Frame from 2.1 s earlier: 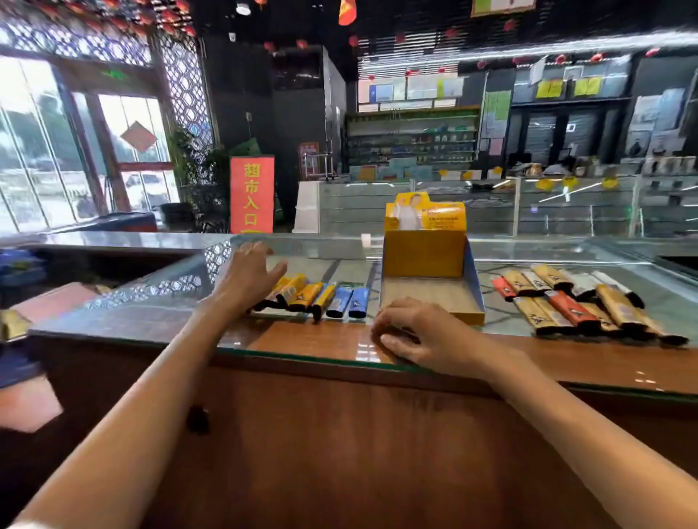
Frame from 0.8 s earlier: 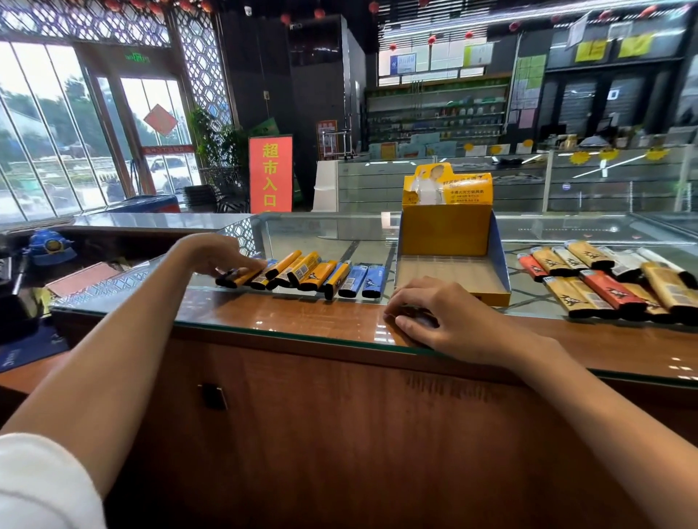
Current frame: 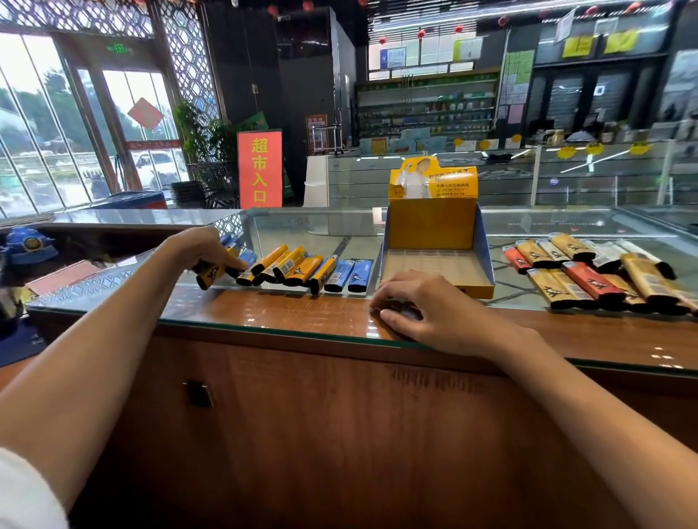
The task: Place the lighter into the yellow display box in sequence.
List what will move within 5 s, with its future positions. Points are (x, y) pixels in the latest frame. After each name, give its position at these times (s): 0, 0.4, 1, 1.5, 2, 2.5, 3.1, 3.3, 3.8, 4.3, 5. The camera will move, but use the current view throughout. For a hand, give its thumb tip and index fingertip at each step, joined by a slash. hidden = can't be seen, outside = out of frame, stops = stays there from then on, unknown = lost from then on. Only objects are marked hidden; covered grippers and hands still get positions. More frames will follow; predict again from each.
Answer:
blue lighter: (242, 262) (242, 240) (382, 152) (387, 176) (378, 211) stops
yellow lighter: (212, 273) (213, 256) (370, 214) (359, 211) (353, 216) (361, 219) (364, 223) (362, 221) (390, 201) (417, 219) (413, 230)
blue lighter: hidden hidden (383, 162) (361, 166) (352, 175) (353, 182) (358, 182) (354, 181) (358, 196) (367, 203) (375, 203)
blue lighter: hidden hidden (366, 174) (348, 180) (340, 188) (345, 197) (349, 195) (347, 195) (349, 210) (353, 216) (354, 217)
left hand: (244, 270)/(219, 263) (241, 242)/(230, 250) (398, 192)/(398, 193) (381, 183)/(378, 194) (375, 184)/(371, 197) (375, 192)/(376, 205) (379, 194)/(377, 209) (376, 187)/(376, 210) (368, 178)/(382, 209) (372, 192)/(379, 205) (379, 200)/(384, 209)
right hand: (377, 312)/(364, 298) (375, 312)/(363, 297) (430, 171)/(429, 180) (414, 183)/(410, 178) (399, 222)/(395, 210) (397, 226)/(401, 220) (399, 203)/(404, 212) (365, 213)/(372, 213) (374, 209)/(385, 201) (414, 223)/(419, 212) (412, 234)/(421, 235)

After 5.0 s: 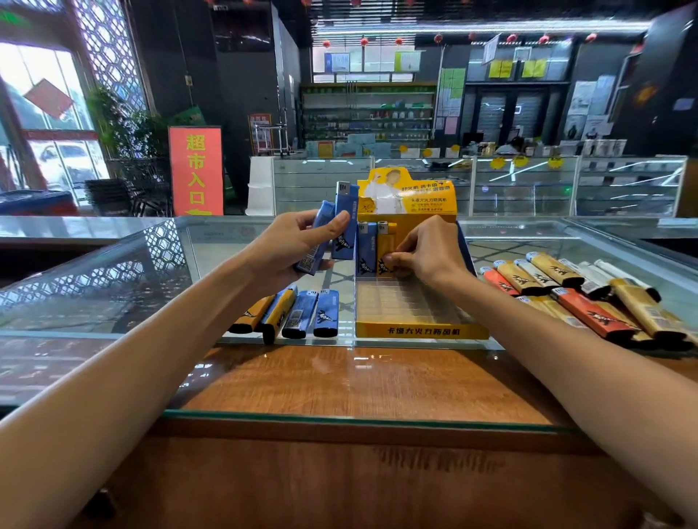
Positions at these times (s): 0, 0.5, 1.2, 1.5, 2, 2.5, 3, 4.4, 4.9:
blue lighter: (345, 220) (350, 222) (371, 247) (367, 251) (367, 251) (367, 265) (367, 265) hidden hidden
blue lighter: (317, 238) (321, 236) (325, 235) (333, 238) (336, 239) (342, 219) (368, 218) (368, 254) (367, 254)
left hand: (349, 216)/(355, 228) (354, 223)/(361, 224) (336, 218)/(353, 223) (339, 223)/(350, 225) (341, 226)/(350, 227) (340, 206)/(353, 199) (335, 211)/(346, 202) (236, 290)/(193, 301) (233, 299)/(200, 299)
right hand: (384, 254)/(394, 255) (368, 210)/(367, 208) (371, 237)/(377, 228) (366, 244)/(367, 238) (366, 247)/(374, 245) (354, 227)/(338, 240) (369, 223)/(360, 220) (365, 260)/(375, 245) (366, 260)/(375, 244)

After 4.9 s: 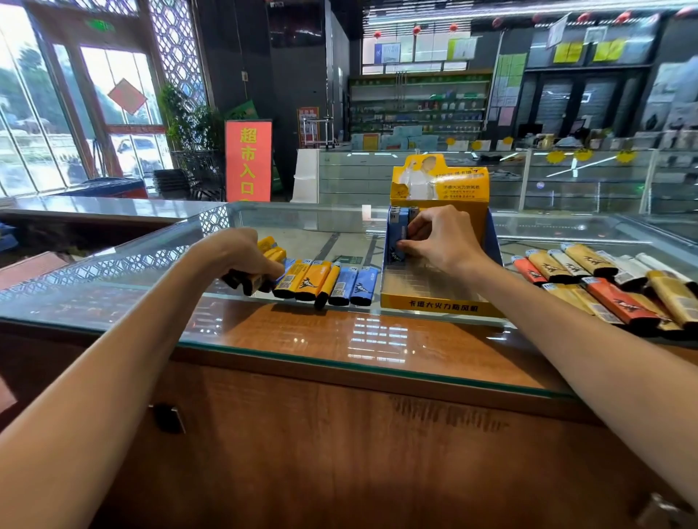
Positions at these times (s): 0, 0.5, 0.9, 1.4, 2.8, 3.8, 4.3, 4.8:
yellow lighter: hidden hidden (379, 208) (391, 217) (416, 235) (412, 240) stops
yellow lighter: hidden hidden hidden hidden (365, 232) (386, 221) (413, 213) (425, 222)
yellow lighter: hidden (255, 217) (364, 191) (381, 195) (351, 216) (353, 214) (345, 212) (346, 218)
left hand: (278, 271)/(251, 267) (273, 226)/(268, 237) (379, 190)/(394, 192) (413, 232)/(412, 223) (374, 194)/(383, 214) (368, 185)/(386, 213) (358, 175)/(367, 205) (365, 181)/(373, 212)
right hand: (397, 242)/(406, 228) (406, 226)/(416, 220) (418, 189)/(410, 192) (378, 198)/(395, 210) (423, 223)/(424, 218) (390, 209)/(390, 208) (418, 204)/(415, 207) (417, 212)/(422, 215)

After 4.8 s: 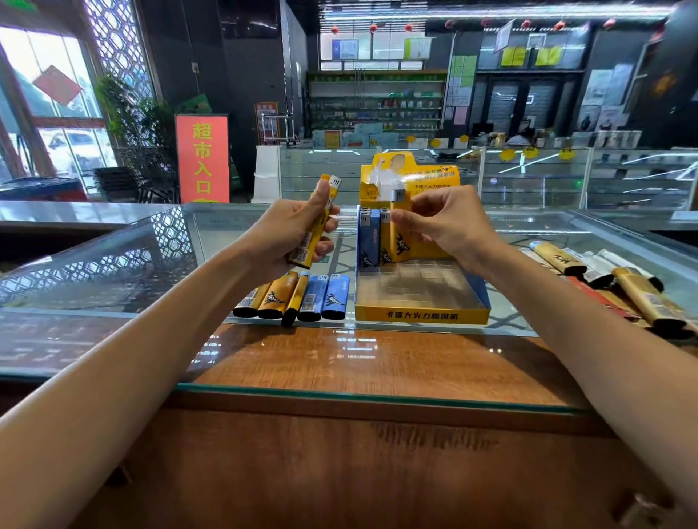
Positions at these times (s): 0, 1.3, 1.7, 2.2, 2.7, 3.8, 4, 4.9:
yellow lighter: (400, 226) (389, 249) (389, 249) hidden hidden hidden hidden hidden
yellow lighter: (313, 221) (354, 207) (379, 197) (391, 239) (391, 243) hidden hidden hidden
yellow lighter: hidden (324, 241) (322, 235) (318, 230) (335, 231) (389, 243) (390, 247) (396, 248)
left hand: (332, 181)/(342, 214) (350, 181)/(382, 221) (336, 187)/(363, 218) (323, 176)/(362, 214) (346, 207)/(369, 217) (261, 209)/(266, 218) (235, 216)/(217, 258) (293, 282)/(222, 286)
right hand: (389, 214)/(394, 216) (372, 199)/(355, 188) (394, 183)/(387, 179) (382, 225)/(392, 214) (380, 239)/(398, 225) (396, 227)/(397, 216) (396, 229)/(397, 219) (391, 234)/(393, 221)

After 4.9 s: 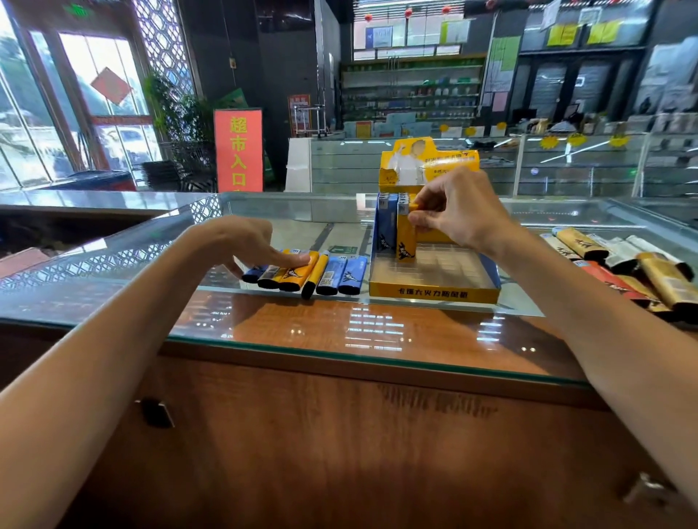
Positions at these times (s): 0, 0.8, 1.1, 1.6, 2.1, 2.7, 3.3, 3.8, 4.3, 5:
yellow lighter: (299, 272) (300, 275) (298, 273) (282, 267) (368, 213) (386, 215) (409, 225) (405, 228) (406, 230) (402, 236)
blue lighter: hidden hidden hidden hidden (358, 197) (359, 213) (344, 218) (349, 213) (359, 212) (379, 203)
blue lighter: hidden hidden hidden hidden hidden (353, 185) (334, 199) (335, 205) (338, 202) (324, 201)
yellow lighter: (275, 274) (276, 280) (270, 288) (255, 279) (338, 217) (334, 224) (316, 233) (314, 233) (319, 230) (308, 222)
left hand: (313, 260)/(251, 264) (319, 263)/(288, 263) (317, 266)/(281, 266) (300, 265)/(275, 264) (393, 207)/(382, 206) (389, 199)/(379, 215) (350, 203)/(360, 221) (359, 200)/(353, 226) (364, 202)/(369, 208) (353, 187)/(357, 203)
right hand: (406, 217)/(410, 205) (405, 218)/(413, 207) (408, 215)/(419, 212) (416, 182)/(428, 187) (385, 186)/(387, 190) (390, 192)/(395, 191) (406, 211)/(414, 199) (405, 227)/(412, 213) (403, 226)/(421, 222) (398, 181)/(397, 173)

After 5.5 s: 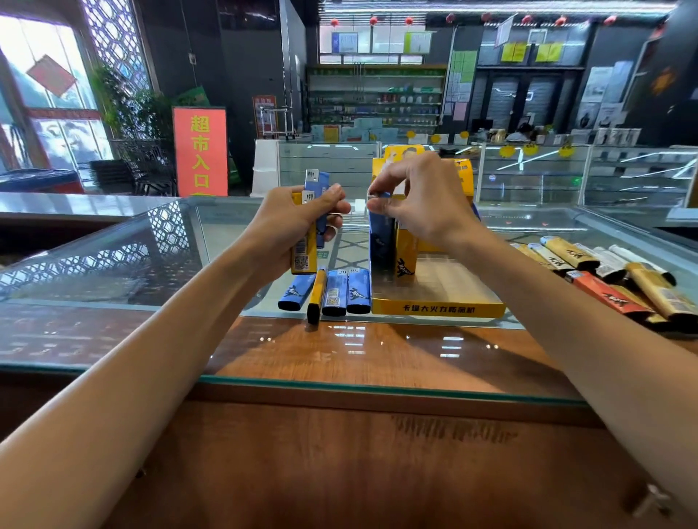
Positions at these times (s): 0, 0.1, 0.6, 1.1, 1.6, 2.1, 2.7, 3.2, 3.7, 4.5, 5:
blue lighter: (382, 231) (381, 234) (384, 240) (382, 251) (382, 251) (382, 251) hidden hidden hidden hidden hidden
blue lighter: (316, 206) (316, 206) (320, 209) (346, 221) (387, 209) (394, 203) (381, 243) stops
yellow lighter: (304, 233) (304, 233) (307, 237) (321, 249) (295, 238) (306, 241) (333, 232) (346, 232) (362, 236) (425, 239) (412, 245)
left hand: (343, 187)/(348, 200) (343, 187)/(347, 200) (348, 194)/(352, 209) (375, 221)/(379, 229) (328, 181)/(330, 212) (331, 210)/(333, 208) (347, 210)/(365, 225) (351, 214)/(368, 220) (365, 214)/(393, 229) (346, 268)/(299, 275) (358, 288)/(316, 289)
right hand: (364, 199)/(367, 189) (363, 206)/(368, 196) (372, 216)/(378, 205) (356, 190)/(356, 191) (400, 184)/(400, 175) (401, 174)/(401, 160) (376, 217)/(374, 203) (387, 198)/(375, 187) (384, 201)/(360, 188) (419, 212)/(418, 203) (407, 213)/(407, 206)

